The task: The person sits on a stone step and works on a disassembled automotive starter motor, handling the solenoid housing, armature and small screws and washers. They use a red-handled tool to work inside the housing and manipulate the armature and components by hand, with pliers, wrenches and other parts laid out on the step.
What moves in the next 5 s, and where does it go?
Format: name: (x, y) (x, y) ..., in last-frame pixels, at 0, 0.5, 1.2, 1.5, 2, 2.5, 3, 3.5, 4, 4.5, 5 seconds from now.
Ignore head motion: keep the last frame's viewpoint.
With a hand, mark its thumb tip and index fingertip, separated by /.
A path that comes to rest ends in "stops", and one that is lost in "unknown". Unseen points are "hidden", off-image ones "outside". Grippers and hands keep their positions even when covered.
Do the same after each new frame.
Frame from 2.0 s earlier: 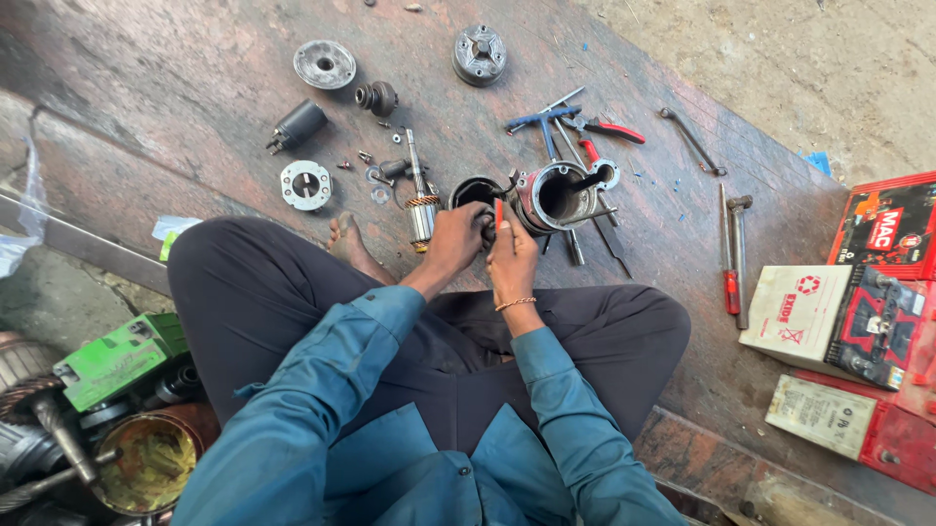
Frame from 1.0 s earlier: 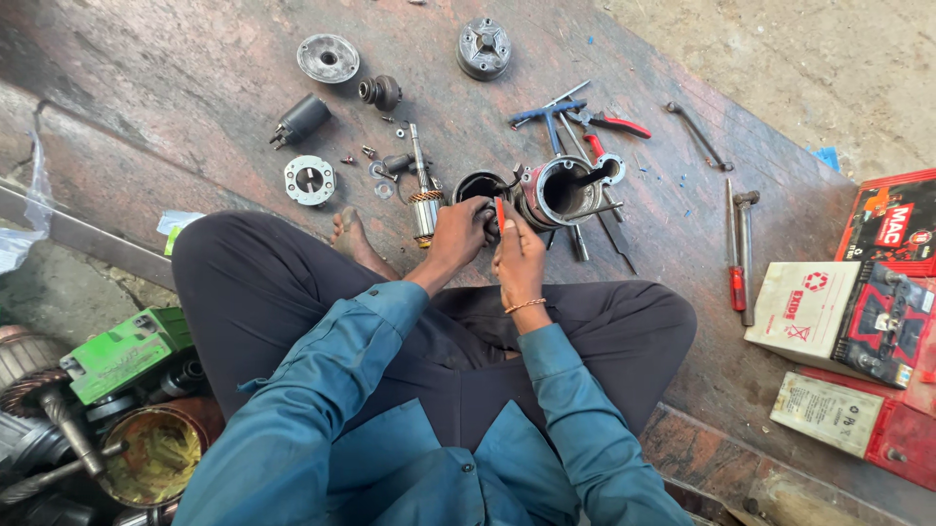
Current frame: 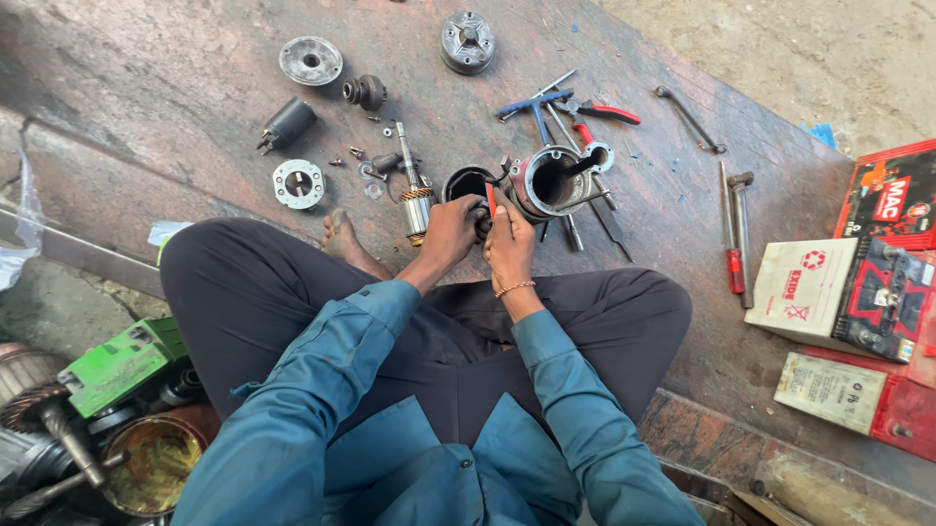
red hacksaw blade tool: (491, 200) (498, 196) (496, 207) (478, 211) (464, 226) (473, 210) (476, 198) (514, 187) (518, 203) (483, 257) (466, 282)
left hand: (478, 210)/(485, 198) (474, 210)/(481, 206) (434, 252)/(451, 241) (429, 263)/(449, 259) (440, 278)/(449, 265) (420, 152)/(470, 228) (226, 267)/(176, 298) (345, 262)/(271, 222) (441, 214)/(429, 200) (443, 233)/(461, 192) (463, 244)/(468, 226)
right hand: (497, 210)/(488, 193) (505, 206)/(496, 188) (508, 211)/(498, 193) (488, 220)/(481, 198) (475, 235)/(467, 214) (482, 214)/(472, 197) (486, 199)/(476, 183) (508, 204)/(515, 176) (527, 217)/(522, 211) (493, 261)/(502, 262) (479, 281)/(483, 271)

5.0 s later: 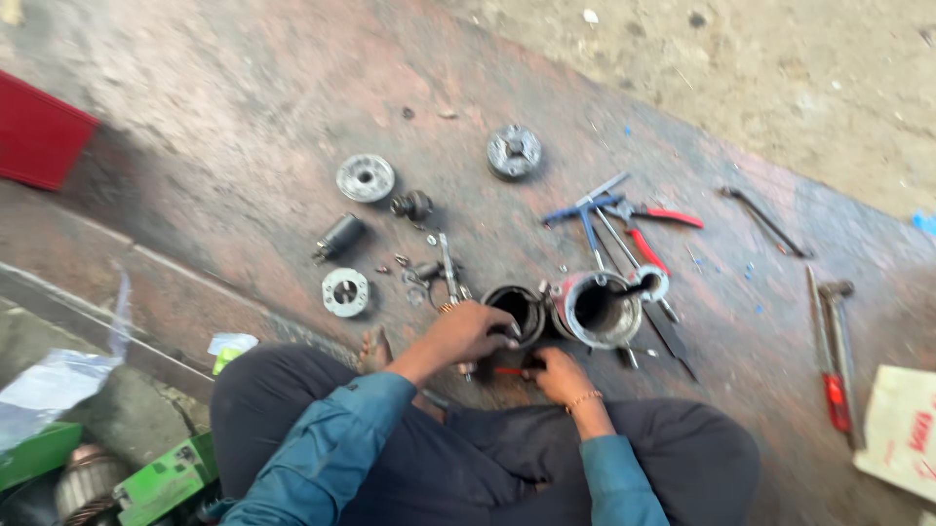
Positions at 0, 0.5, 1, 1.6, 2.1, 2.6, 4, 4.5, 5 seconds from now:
red hacksaw blade tool: (512, 371) (512, 347) (516, 337) (508, 331) (497, 329) (488, 329) (573, 324) (582, 332) (575, 346)
left hand: (506, 343)/(513, 323) (503, 341)/(493, 330) (511, 327)/(517, 297) (498, 286)/(471, 234) (479, 265)/(448, 223) (467, 266)/(464, 226) (539, 268)/(523, 245) (538, 289)/(532, 263) (531, 294)/(534, 269)
right hand: (526, 372)/(531, 360) (531, 351)/(525, 345) (534, 338)/(527, 333) (525, 336)/(521, 330) (518, 335)/(510, 328) (509, 336)/(501, 329) (590, 319)/(590, 310) (583, 326)/(579, 320) (571, 335)/(573, 328)

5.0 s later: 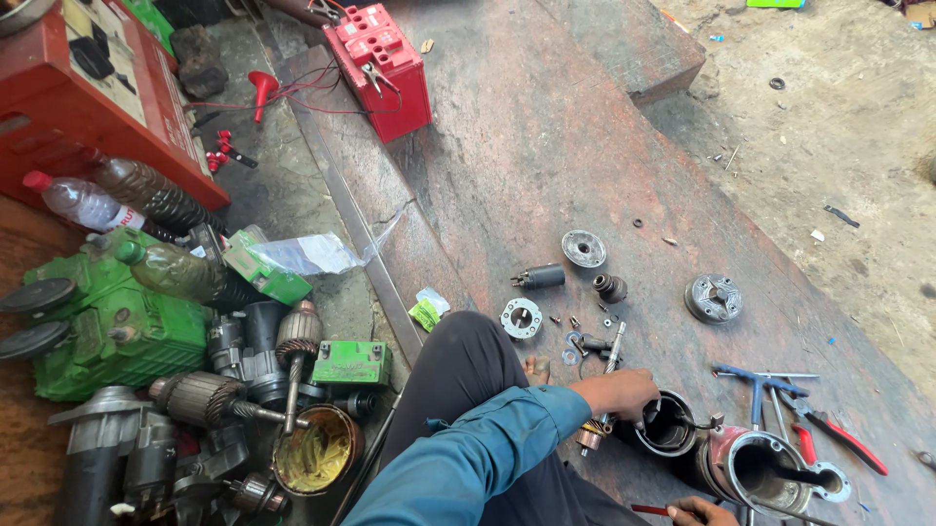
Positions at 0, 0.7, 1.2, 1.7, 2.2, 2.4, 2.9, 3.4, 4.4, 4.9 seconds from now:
left hand: (638, 429)/(651, 408) (643, 428)/(648, 408) (628, 413)/(648, 407) (628, 414)/(648, 410) (628, 418)/(648, 410) (629, 414)/(650, 407) (630, 418)/(627, 377) (627, 433)/(645, 380) (613, 427)/(650, 379) (600, 419)/(644, 385)
right hand: (655, 496)/(658, 492) (663, 508)/(660, 498) (665, 511)/(660, 503) (662, 512)/(658, 502) (657, 503)/(652, 492) (660, 504)/(655, 495) (661, 500)/(658, 494) (664, 496)/(661, 493) (664, 508)/(659, 500) (667, 517)/(667, 511)

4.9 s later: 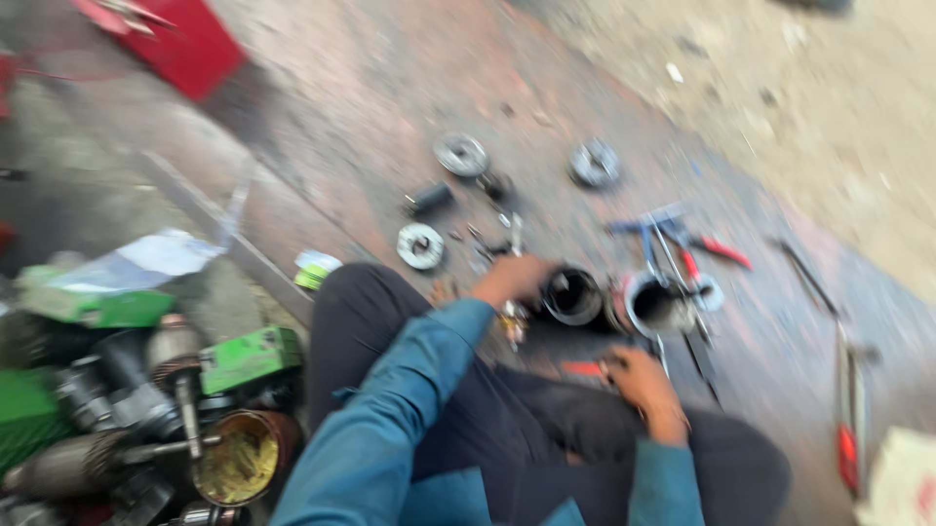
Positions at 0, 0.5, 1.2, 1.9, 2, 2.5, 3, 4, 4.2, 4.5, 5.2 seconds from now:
red hacksaw blade tool: (584, 368) (586, 363) (627, 351) stops
armature with copper windings: (513, 311) (513, 311) (513, 298) (515, 294) (516, 295) (515, 296) (503, 311) (494, 323) (497, 325) (498, 327) (500, 333)
left hand: (531, 308)/(561, 265) (520, 294)/(540, 251) (478, 298)/(514, 273) (489, 274)/(492, 259) (492, 276)/(494, 266) (517, 278)/(517, 270) (510, 273)/(509, 266) (491, 280)/(490, 278) (489, 289)/(487, 287) (498, 299)/(491, 292) (509, 289)/(510, 282)
right hand: (605, 365)/(605, 360) (608, 372)/(597, 360) (531, 341)/(541, 328) (551, 293)/(541, 295) (524, 313)/(527, 307) (516, 330)/(535, 294) (519, 329)/(534, 305) (512, 338)/(516, 326) (514, 340)/(518, 320) (516, 337)/(520, 318) (517, 338)/(526, 323)

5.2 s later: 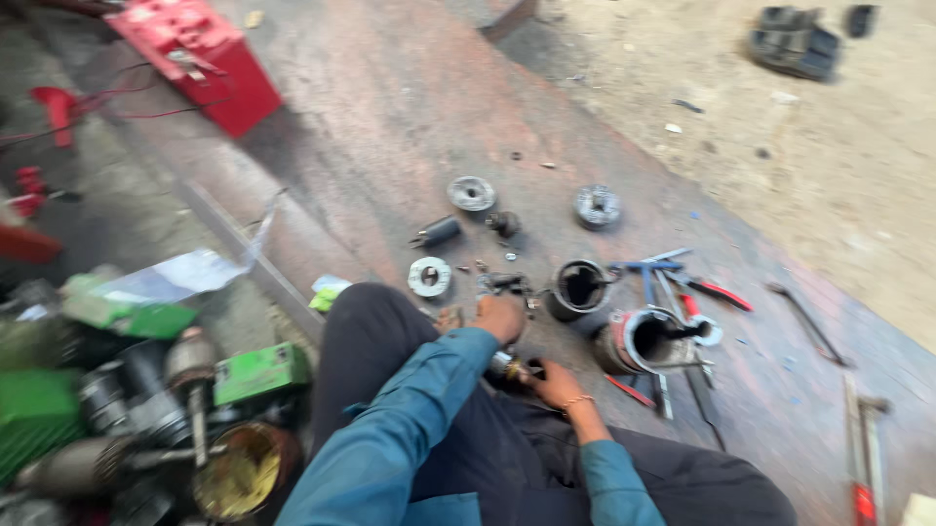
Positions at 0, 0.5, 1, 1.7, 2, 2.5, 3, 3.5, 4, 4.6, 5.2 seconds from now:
red hacksaw blade tool: (630, 392) (630, 392) (630, 392) (630, 392) (630, 392) (630, 392) (612, 385) (598, 384) (596, 369) (593, 346) (601, 340)
solenoid plunger with fork lever: (506, 282) (506, 282) (506, 282) (506, 282) (506, 282) (506, 282) (506, 282) (506, 282) (522, 314) (542, 353) (547, 362)
left hand: (514, 325)/(515, 319) (512, 335)/(516, 324) (517, 331)/(521, 323) (504, 294)/(505, 289) (489, 259)/(489, 254) (495, 258)/(485, 250) (496, 290)/(493, 266) (484, 286)/(485, 268) (481, 300)/(484, 297) (530, 347)/(518, 335) (539, 327)/(535, 307)
right hand: (521, 375)/(530, 361) (525, 372)/(532, 357) (522, 373)/(530, 359) (526, 371)/(535, 357) (587, 400)/(599, 396) (643, 414)/(657, 403) (586, 372)/(613, 384) (602, 391)/(603, 388) (583, 394)/(587, 386) (561, 350)/(554, 350) (573, 351)/(574, 353)

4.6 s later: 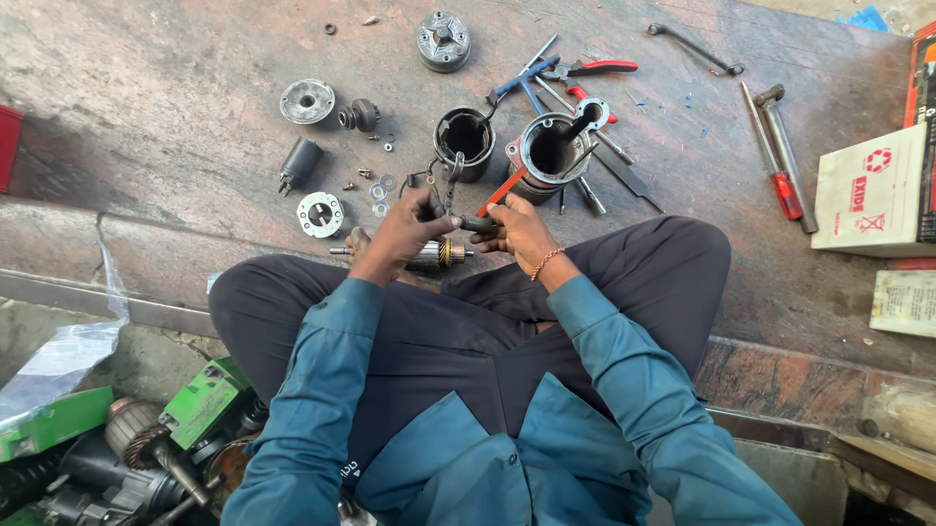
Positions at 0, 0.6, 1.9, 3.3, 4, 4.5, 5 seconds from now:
red hacksaw blade tool: (503, 190) (506, 180) (540, 154) (509, 237) hidden hidden hidden
solenoid plunger with fork lever: (471, 222) (480, 228) (513, 282) (484, 309) stops
left hand: (459, 223)/(443, 218) (456, 199)/(446, 182) (528, 278)/(531, 242) (490, 309)/(469, 284) (485, 307)/(474, 293) stops
right hand: (491, 208)/(485, 212) (499, 203)/(502, 204) (544, 180)/(541, 165) (514, 258)/(507, 218) (506, 297)/(495, 267) (506, 297)/(508, 265) (502, 305)/(498, 264)

